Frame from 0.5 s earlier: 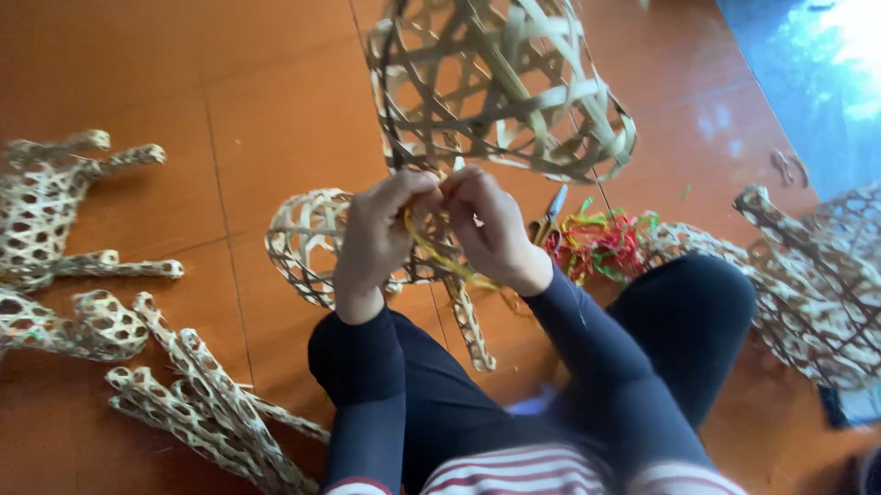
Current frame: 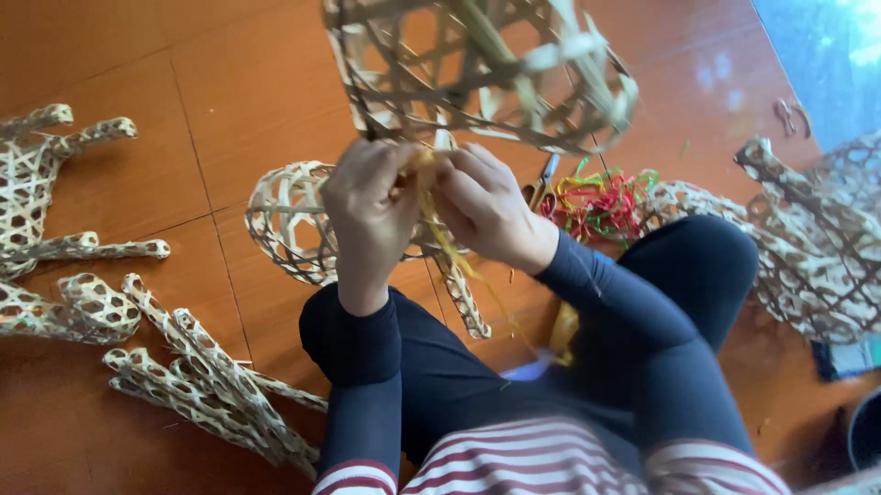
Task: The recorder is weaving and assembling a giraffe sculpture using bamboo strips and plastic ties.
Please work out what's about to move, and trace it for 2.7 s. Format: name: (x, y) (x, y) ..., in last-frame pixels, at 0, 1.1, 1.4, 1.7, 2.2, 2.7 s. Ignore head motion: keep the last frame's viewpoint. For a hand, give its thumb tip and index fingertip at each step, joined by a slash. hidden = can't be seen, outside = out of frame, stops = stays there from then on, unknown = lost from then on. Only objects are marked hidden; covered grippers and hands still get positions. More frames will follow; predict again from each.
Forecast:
yellow plastic tie: (468, 275) (545, 240) (539, 245) (568, 263) (576, 249) (545, 268)
woven bamboo giraffe sculpture: (454, 103) (460, 119) (456, 109) (465, 107) (474, 104) (462, 93)
left hand: (426, 159)/(418, 151) (439, 171)/(433, 152) (430, 165)/(419, 135) (431, 168)/(417, 151) (418, 164)/(410, 176) (424, 165)/(418, 171)
right hand: (437, 193)/(434, 181) (452, 175)/(450, 171) (454, 159)/(449, 148) (461, 152)/(452, 143) (487, 118)/(492, 132) (437, 193)/(428, 183)

